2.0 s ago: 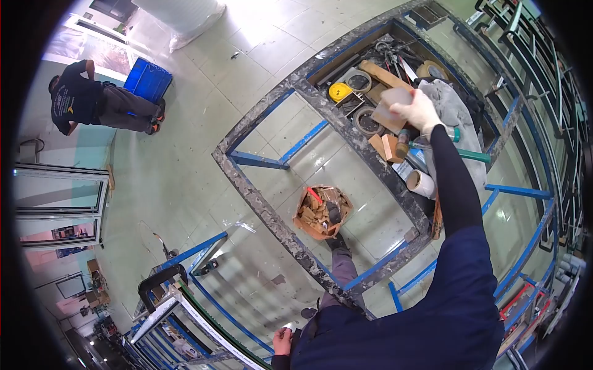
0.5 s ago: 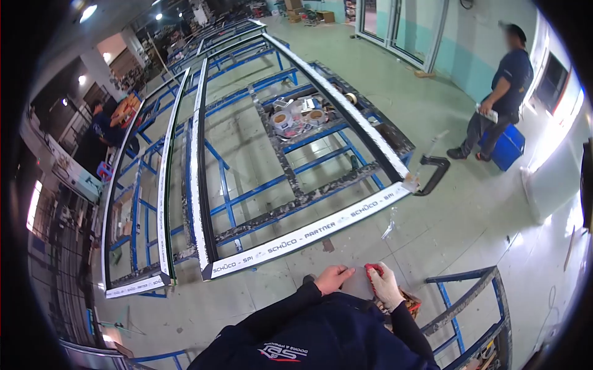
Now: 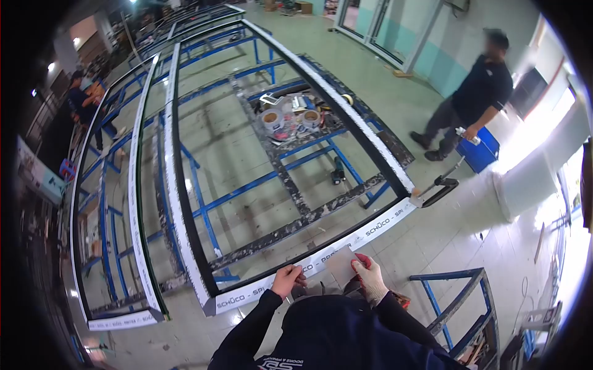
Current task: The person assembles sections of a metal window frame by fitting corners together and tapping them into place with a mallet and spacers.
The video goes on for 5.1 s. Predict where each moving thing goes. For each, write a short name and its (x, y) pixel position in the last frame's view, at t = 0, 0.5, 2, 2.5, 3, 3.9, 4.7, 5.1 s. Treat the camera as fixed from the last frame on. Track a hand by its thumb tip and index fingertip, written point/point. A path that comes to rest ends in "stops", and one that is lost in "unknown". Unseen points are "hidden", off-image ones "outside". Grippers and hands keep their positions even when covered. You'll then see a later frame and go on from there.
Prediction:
large grey square spacer plate: (341, 267) (386, 234) (371, 244) (253, 354) (159, 363) (82, 339) (68, 319) (67, 319)
left hand: (300, 266)/(301, 272) (300, 256)/(298, 261) (318, 260)/(310, 262) (243, 356)/(248, 352) outside (92, 347)/(92, 347) (71, 314)/(71, 314) (76, 319)/(77, 318)
right hand: (355, 261)/(355, 257) (396, 233)/(391, 234) (380, 242)/(375, 242) (253, 349)/(253, 345) (161, 366)/(164, 363) (81, 338)/(83, 337) (66, 320)/(69, 318) (66, 320)/(69, 319)

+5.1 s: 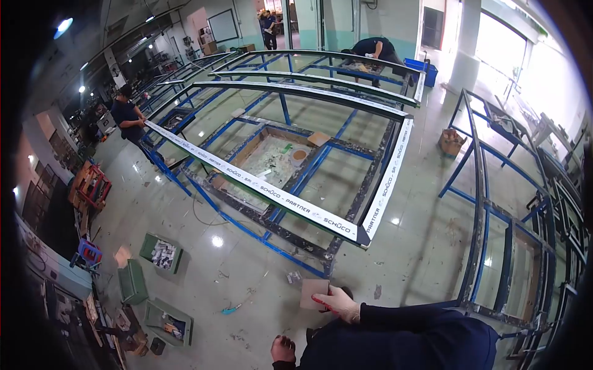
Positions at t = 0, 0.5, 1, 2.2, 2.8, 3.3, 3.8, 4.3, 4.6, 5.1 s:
large grey square spacer plate: (314, 294) (318, 294) (320, 291) (317, 291) (296, 296) (273, 235) (186, 248) (125, 271) (108, 250) (114, 266)
left hand: (280, 338)/(280, 335) (266, 336)/(267, 338) (270, 337)/(271, 339) (264, 340)/(268, 340) (252, 345)/(257, 345) (221, 317)/(226, 317) (176, 285)/(180, 286) (125, 281)/(128, 282) (101, 284)/(103, 285) (114, 280)/(117, 285)
right hand: (315, 296)/(314, 293) (317, 294)/(316, 291) (320, 292)/(319, 290) (316, 291)/(316, 290) (295, 295)/(296, 294) (274, 238)/(273, 241) (185, 247)/(189, 247) (122, 266)/(127, 266) (106, 249)/(110, 249) (113, 265)/(115, 265)

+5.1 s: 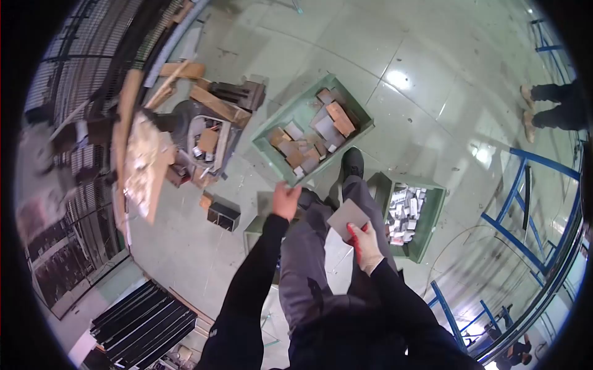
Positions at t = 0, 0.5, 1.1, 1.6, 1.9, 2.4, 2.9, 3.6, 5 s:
large grey square spacer plate: (348, 220) (322, 188) (323, 180) (405, 293) (404, 363) outside outside outside outside
small grey spacer plate: hidden hidden (302, 159) (372, 258) outside outside outside outside outside
left hand: (298, 189)/(287, 185) (293, 147)/(277, 152) (301, 167)/(294, 159) (358, 257)/(367, 239) (408, 366)/(414, 354) outside outside outside outside
right hand: (351, 225)/(353, 217) (327, 180)/(326, 179) (331, 170)/(330, 170) (424, 328)/(421, 319) outside outside outside outside outside

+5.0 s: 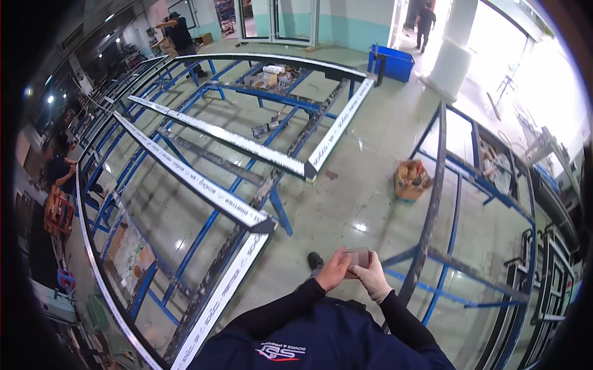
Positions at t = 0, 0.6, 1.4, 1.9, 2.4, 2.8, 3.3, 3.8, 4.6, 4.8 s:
large grey square spacer plate: (360, 259) (327, 124) (326, 102) (327, 101) (327, 101) hidden hidden hidden hidden hidden
small grey spacer plate: (352, 260) (325, 109) (329, 85) (327, 78) hidden hidden hidden hidden hidden hidden
left hand: (347, 255)/(342, 248) (308, 134)/(308, 140) (330, 129)/(326, 136) (349, 206)/(349, 211) (361, 275)/(361, 274) (290, 316)/(291, 313) outside outside outside outside
right hand: (353, 267)/(360, 252) (326, 111)/(330, 109) (328, 88)/(327, 84) (323, 98)/(317, 95) (286, 190)/(279, 193) (235, 293)/(231, 296) outside outside outside outside

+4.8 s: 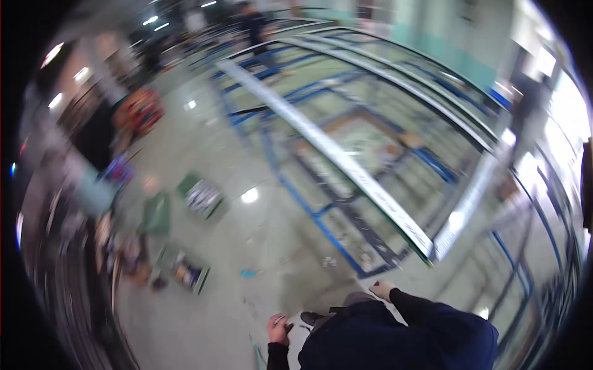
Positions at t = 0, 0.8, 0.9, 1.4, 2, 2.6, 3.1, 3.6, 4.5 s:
left hand: (287, 318)/(280, 315) (275, 249)/(277, 245) (259, 233)/(261, 234) (240, 258)/(238, 260) (185, 153)/(186, 156) (180, 141)/(180, 144) (167, 108)/(167, 111) (167, 105)/(169, 106) (164, 86)/(164, 87)
right hand: (369, 290)/(373, 289) (342, 281)/(347, 285) (327, 240)/(331, 246) (260, 169)/(263, 174) (254, 141)/(257, 144) (197, 91)/(199, 92) (212, 108)/(214, 108) (181, 75)/(183, 77) (183, 74)/(184, 75)

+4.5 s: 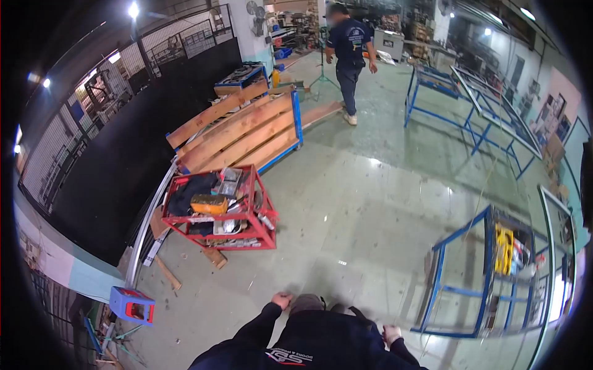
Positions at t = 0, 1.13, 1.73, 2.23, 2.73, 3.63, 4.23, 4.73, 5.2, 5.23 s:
black C-clamp with silver screw: hidden hidden hidden hidden hidden (294, 78) (296, 73) (286, 68) stops
left hand: (291, 295)/(289, 298) (336, 123)/(334, 128) (325, 93)/(325, 98) (317, 92)/(316, 96) (301, 101)/(305, 106) (276, 100)/(278, 105) (290, 74)/(293, 77) (280, 67)/(283, 69) stops
right hand: (383, 325)/(381, 329) (389, 126)/(391, 129) (369, 97)/(370, 99) (341, 78)/(342, 79) (311, 70)/(311, 72) (289, 75)/(294, 75) (299, 74)/(300, 74) (294, 68)/(293, 69) stops

